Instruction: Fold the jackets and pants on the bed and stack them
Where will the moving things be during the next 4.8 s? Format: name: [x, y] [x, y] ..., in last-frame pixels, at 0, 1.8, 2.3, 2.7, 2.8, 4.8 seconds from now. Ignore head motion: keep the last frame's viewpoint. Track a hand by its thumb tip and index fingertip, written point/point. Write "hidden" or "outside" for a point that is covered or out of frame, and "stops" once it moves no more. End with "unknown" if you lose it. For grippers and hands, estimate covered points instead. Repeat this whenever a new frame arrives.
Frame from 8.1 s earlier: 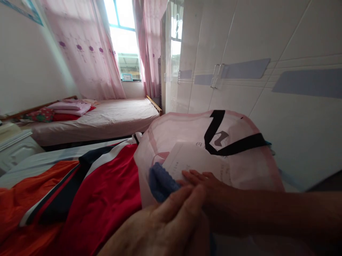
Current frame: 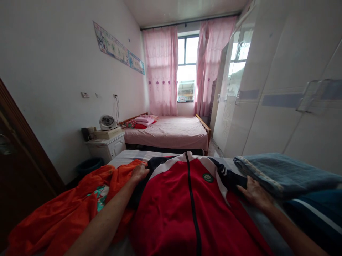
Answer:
red, white and navy track jacket: [191, 203] [196, 213] [198, 224] [194, 192] stops
left hand: [152, 168]/[150, 166] [143, 240]/[146, 226] [139, 248]/[141, 222] [172, 200]/[173, 186] [178, 193]/[178, 181] unknown

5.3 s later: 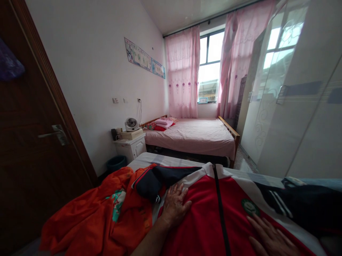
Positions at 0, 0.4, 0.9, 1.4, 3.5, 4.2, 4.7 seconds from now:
red, white and navy track jacket: [222, 217] [222, 217] [224, 232] [226, 251] [212, 221] [214, 222] [220, 238]
left hand: [191, 202]/[188, 188] [184, 190]/[184, 184] [148, 181]/[143, 178] [160, 146]/[156, 129] [166, 189]/[170, 188] [177, 191]/[179, 184] [180, 195]/[179, 185]

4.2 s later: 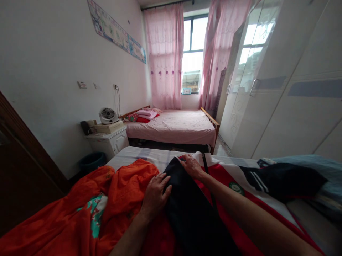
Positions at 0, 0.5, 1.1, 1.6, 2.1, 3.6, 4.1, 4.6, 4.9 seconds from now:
red, white and navy track jacket: [206, 210] [215, 225] [225, 227] [219, 219] [248, 248] [234, 245] [228, 234] [229, 238] [233, 228]
left hand: [169, 186]/[171, 178] [172, 190]/[170, 179] [192, 199]/[190, 185] unknown
right hand: [181, 161]/[181, 159] outside [298, 237]/[281, 216] [312, 183]/[295, 171] [287, 185]/[262, 176] [260, 185]/[256, 188] [242, 160]/[237, 161] [267, 202]/[255, 196] [259, 195]/[258, 192]

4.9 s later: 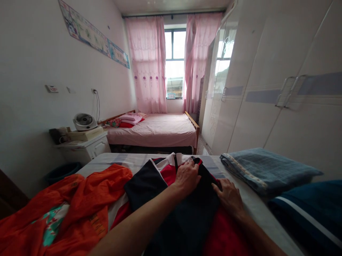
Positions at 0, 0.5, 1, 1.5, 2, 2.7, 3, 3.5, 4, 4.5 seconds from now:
red, white and navy track jacket: [179, 210] [192, 198] [184, 204] [171, 221] [171, 221] [171, 221] [171, 221] [172, 209] [168, 211] [179, 245]
left hand: [200, 177]/[199, 168] [201, 153]/[197, 151] [211, 215]/[209, 192] [181, 246]/[182, 215] [178, 245]/[180, 218] [162, 222]/[165, 202] [162, 222]/[166, 202] [163, 222]/[165, 201] [163, 223]/[165, 201] [134, 208]/[140, 205]
right hand: [214, 183]/[216, 181] [225, 180]/[222, 182] [222, 181]/[221, 178] unknown

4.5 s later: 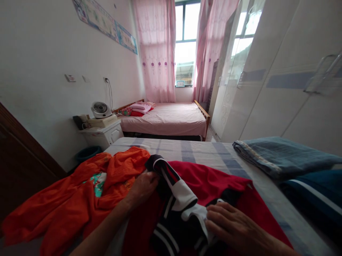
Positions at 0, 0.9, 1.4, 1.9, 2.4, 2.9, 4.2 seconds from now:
red, white and navy track jacket: [200, 203] [204, 232] [204, 236] [203, 230] [206, 232] [202, 193] [204, 191]
left hand: [158, 178]/[162, 178] [147, 244]/[148, 250] [143, 209]/[149, 197] [149, 195]/[149, 191] [141, 178]/[136, 180] [162, 156]/[159, 148] [169, 173]/[167, 171]
right hand: [216, 232]/[206, 227] [264, 254]/[256, 250] [282, 240]/[264, 219] [248, 199]/[253, 188] [268, 193]/[269, 188] unknown

